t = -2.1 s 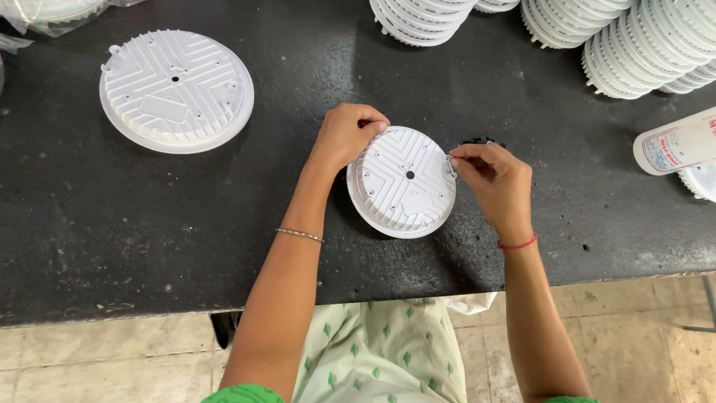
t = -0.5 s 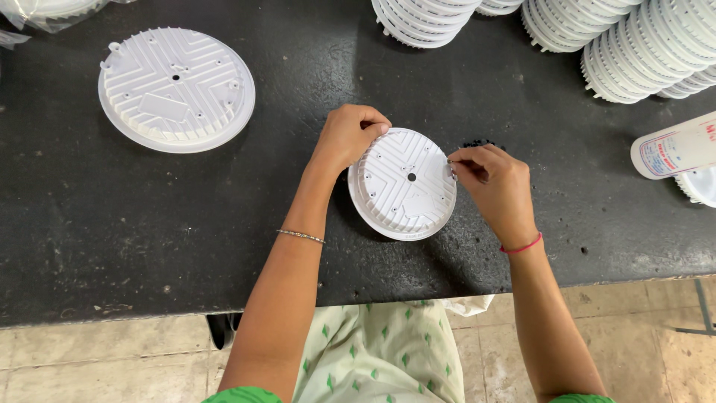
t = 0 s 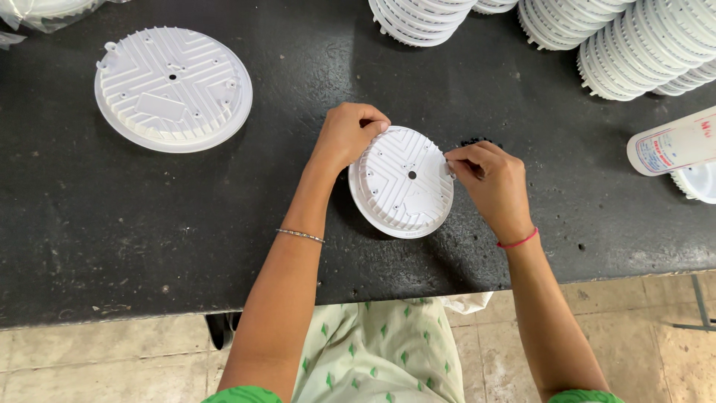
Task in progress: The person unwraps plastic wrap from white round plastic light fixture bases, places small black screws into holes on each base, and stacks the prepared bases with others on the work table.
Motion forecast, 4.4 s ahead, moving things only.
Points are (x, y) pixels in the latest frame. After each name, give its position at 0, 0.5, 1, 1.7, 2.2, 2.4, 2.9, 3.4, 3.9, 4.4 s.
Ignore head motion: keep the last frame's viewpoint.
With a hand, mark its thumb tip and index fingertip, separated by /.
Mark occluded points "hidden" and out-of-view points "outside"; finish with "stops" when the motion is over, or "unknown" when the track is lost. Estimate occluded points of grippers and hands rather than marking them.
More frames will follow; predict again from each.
small metal screw: (446, 160) (447, 159) (447, 158) (448, 160) (454, 158) (458, 172) (452, 175) (451, 176) (452, 176) (434, 172)
right hand: (453, 161)/(450, 152) (451, 162)/(450, 150) (450, 165)/(450, 154) (450, 168)/(451, 157) (460, 165)/(459, 152) (465, 177)/(462, 164) (459, 180)/(457, 169) (457, 178)/(455, 168) (459, 178)/(455, 169) (438, 178)/(437, 163)

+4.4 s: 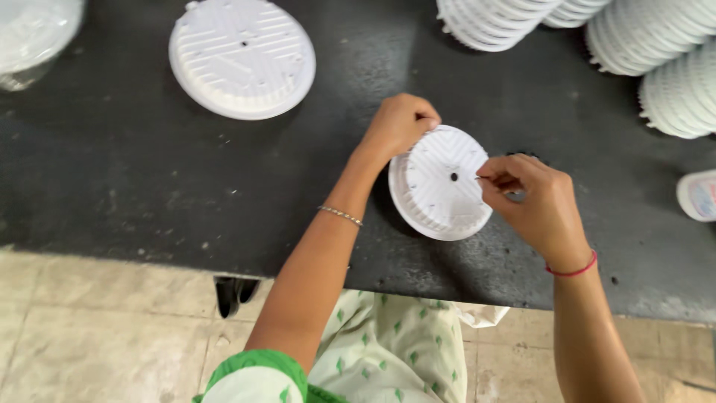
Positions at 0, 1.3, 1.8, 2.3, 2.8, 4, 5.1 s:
small metal screw: (479, 177) (412, 166) (416, 167) (411, 166) (414, 185) (418, 176) (467, 238)
left hand: (432, 124)/(435, 119) (435, 124)/(436, 122) (435, 124)/(436, 122) (434, 124)/(436, 123) (435, 123)/(437, 122) (436, 123)/(435, 123) (363, 177)/(372, 166)
right hand: (482, 184)/(485, 168) (418, 174)/(417, 160) (422, 173)/(419, 159) (418, 174)/(415, 162) (422, 190)/(418, 178) (427, 181)/(421, 168) (476, 241)/(477, 232)

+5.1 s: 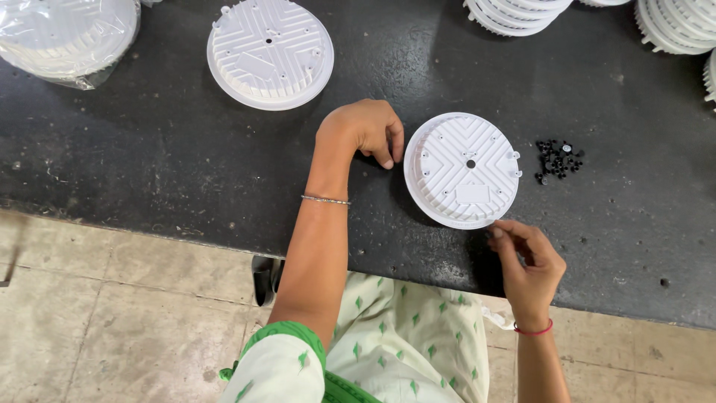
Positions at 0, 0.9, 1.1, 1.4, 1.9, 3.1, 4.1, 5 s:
white round ribbed light fixture base: (463, 170) (463, 170) (463, 170) (463, 170) (463, 170) (463, 170) (424, 126) outside
small metal screw: (490, 229) (469, 127) (470, 124) (465, 130) (424, 172) (417, 172) (586, 221) (572, 223)
left hand: (384, 167)/(393, 157) (464, 127)/(470, 125) (466, 127)/(473, 126) (465, 130)/(469, 131) (448, 90)/(443, 84) (448, 114)/(454, 108) (383, 73)/(389, 90) (408, 20)/(429, 6)
right hand: (499, 232)/(500, 224) (474, 140)/(485, 130) (477, 132)/(486, 124) (477, 135)/(482, 123) (443, 179)/(439, 164) (430, 180)/(427, 170) (584, 226)/(583, 220) (570, 224)/(571, 219)

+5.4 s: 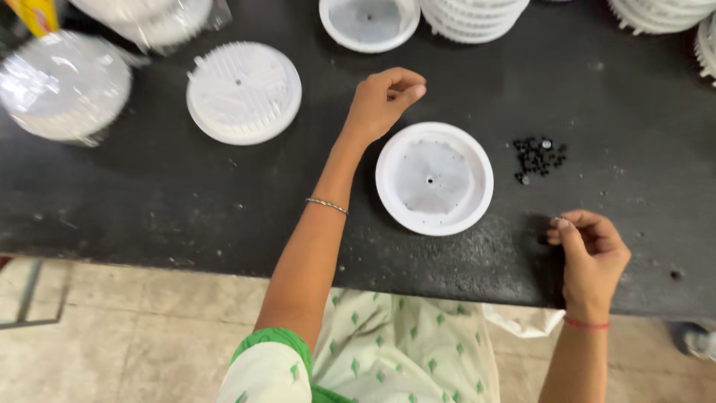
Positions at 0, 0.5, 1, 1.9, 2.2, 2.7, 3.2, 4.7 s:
white round ribbed light fixture base: (434, 179) (432, 177) (451, 169) (425, 157) (426, 157) (424, 158) stops
small metal screw: (556, 219) (552, 207) (549, 195) stops
small round black plug: (525, 180) (525, 180) (525, 180) (520, 179) (505, 164) (435, 151) (436, 152) hidden
left hand: (419, 90)/(418, 80) (384, 145)/(414, 143) (404, 174)/(421, 165) (406, 101)/(399, 112) (418, 105)/(406, 115) (423, 109)/(411, 115) (424, 108)/(412, 116) (420, 104)/(410, 117)
right hand: (563, 221)/(563, 218) (564, 214)/(566, 212) (568, 193)/(571, 187) (528, 186)/(533, 176) (506, 167)/(510, 159) (442, 155)/(441, 148) (444, 158)/(440, 152) (443, 161)/(438, 97)

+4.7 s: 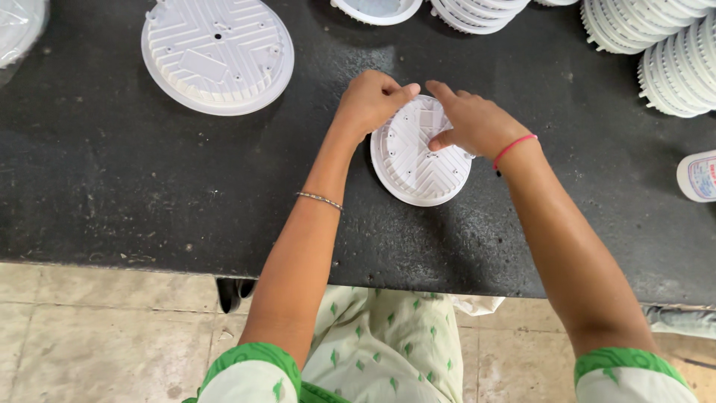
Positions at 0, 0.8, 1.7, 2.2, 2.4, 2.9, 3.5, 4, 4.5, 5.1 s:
left hand: (416, 91)/(401, 103) (420, 109)/(400, 102) stops
right hand: (434, 153)/(433, 86) (435, 147)/(440, 95) (431, 152)/(429, 90) (440, 150)/(434, 141) (439, 150)/(432, 142) (439, 151)/(438, 141) (440, 155)/(436, 146) (441, 153)/(435, 140) (437, 155)/(432, 144) (445, 136)/(439, 100)

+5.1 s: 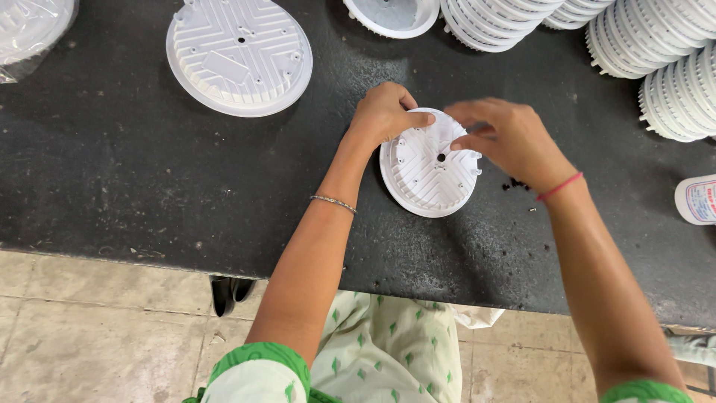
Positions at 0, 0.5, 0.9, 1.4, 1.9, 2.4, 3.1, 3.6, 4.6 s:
small metal screw: (533, 209) (533, 209) (533, 209) (533, 209) (533, 209) (531, 209) (493, 168) (482, 157) (479, 158)
right hand: (455, 148)/(451, 113) (443, 165)/(434, 95) (440, 164)/(425, 101) (480, 136)/(500, 88) (555, 211)/(558, 207) (531, 210)/(537, 210) (501, 171)/(501, 162) (487, 159)/(490, 151) (482, 160)/(482, 151)

